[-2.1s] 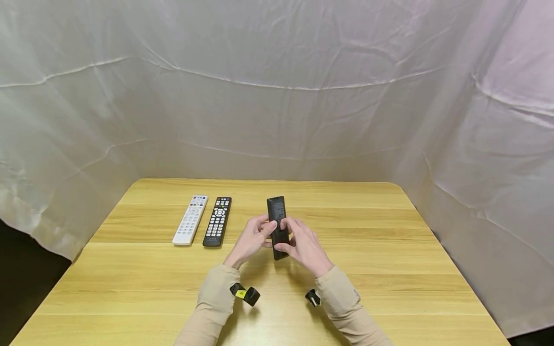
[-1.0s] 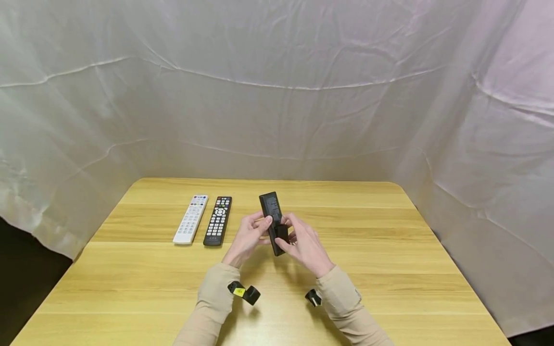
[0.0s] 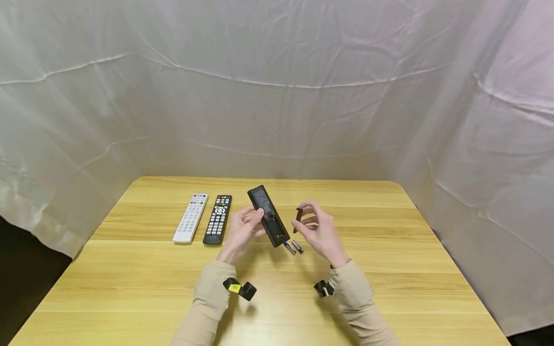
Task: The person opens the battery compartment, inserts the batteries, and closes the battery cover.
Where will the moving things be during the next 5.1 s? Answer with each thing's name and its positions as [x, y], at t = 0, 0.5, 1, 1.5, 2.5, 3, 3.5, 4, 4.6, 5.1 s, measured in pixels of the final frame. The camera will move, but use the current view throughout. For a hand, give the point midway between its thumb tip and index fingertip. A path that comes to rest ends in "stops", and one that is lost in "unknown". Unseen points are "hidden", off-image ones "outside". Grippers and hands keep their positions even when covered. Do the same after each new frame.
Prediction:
black battery cover: [298, 219] [313, 215] [332, 227] [334, 243] [336, 248] stops
blue and silver battery: [297, 246] [297, 246] [297, 246] [297, 246] [297, 246] [297, 246] [297, 245] [300, 239] [301, 221] [302, 215]
right hand: [297, 217] [311, 212] [329, 223] [332, 239] [321, 232] [294, 241] [297, 246] [302, 242] [302, 224] [301, 215]

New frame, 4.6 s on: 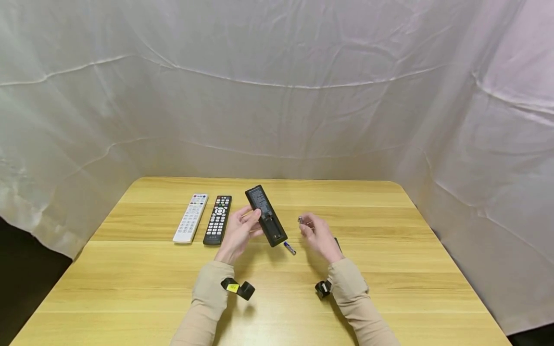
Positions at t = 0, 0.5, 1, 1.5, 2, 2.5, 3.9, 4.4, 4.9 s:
blue and silver battery: [301, 221] [302, 214] [293, 215] [282, 222] [277, 227] [275, 226] [275, 227] stops
right hand: [302, 224] [301, 215] [296, 217] [287, 227] [282, 233] [279, 234] [281, 236] stops

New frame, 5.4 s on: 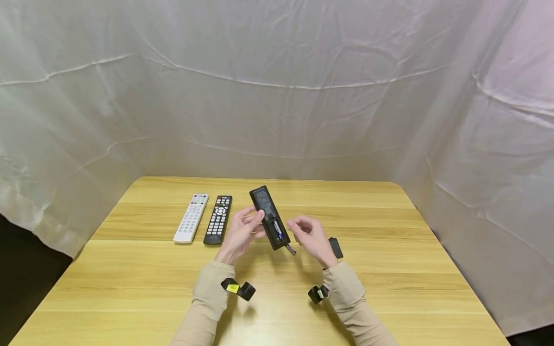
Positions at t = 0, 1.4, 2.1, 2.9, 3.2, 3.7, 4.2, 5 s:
blue and silver battery: [291, 249] [291, 249] [291, 247] [293, 236] [294, 226] [294, 219] [289, 222] [278, 228]
right hand: [290, 228] [290, 250] [293, 248] [292, 237] [292, 228] [292, 220] [287, 221] [278, 229]

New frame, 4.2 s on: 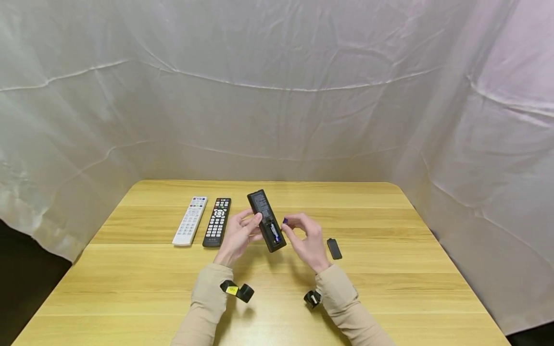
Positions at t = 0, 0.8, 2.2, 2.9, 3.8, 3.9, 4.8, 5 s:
blue and silver battery: [286, 222] [275, 228] [274, 231] hidden hidden hidden hidden hidden
right hand: [285, 222] [277, 230] [274, 233] stops

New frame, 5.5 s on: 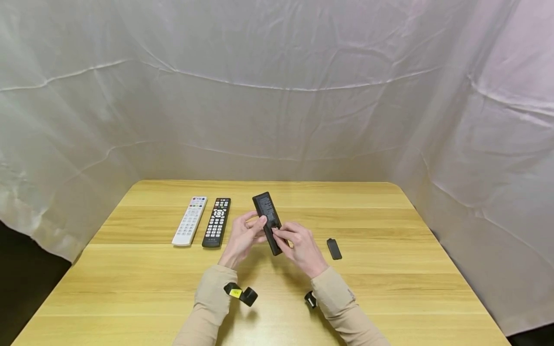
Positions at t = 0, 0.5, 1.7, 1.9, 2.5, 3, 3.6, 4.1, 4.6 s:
black battery cover: [334, 249] [334, 249] [334, 249] [334, 249] [333, 250] [333, 252] [326, 243] [313, 227] [305, 222]
right hand: [275, 235] [275, 232] [315, 225] [325, 228] [327, 242] [328, 245] [325, 233] [313, 219] [306, 216]

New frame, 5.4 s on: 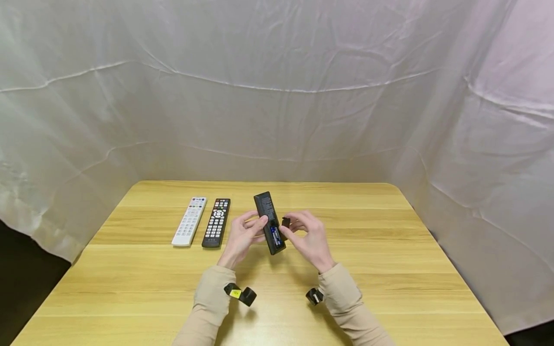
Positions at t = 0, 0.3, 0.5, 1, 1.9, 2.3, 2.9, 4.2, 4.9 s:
black remote control: [270, 222] [271, 223] [270, 223] [270, 222] [273, 224] [273, 225] [275, 225] [275, 225] [258, 216]
black battery cover: [285, 227] [280, 233] [279, 234] [279, 234] [278, 237] [278, 239] [279, 239] [282, 240] hidden
right hand: [284, 223] [280, 227] [278, 229] [277, 230] [278, 233] [278, 233] [282, 227] [285, 224] [296, 223]

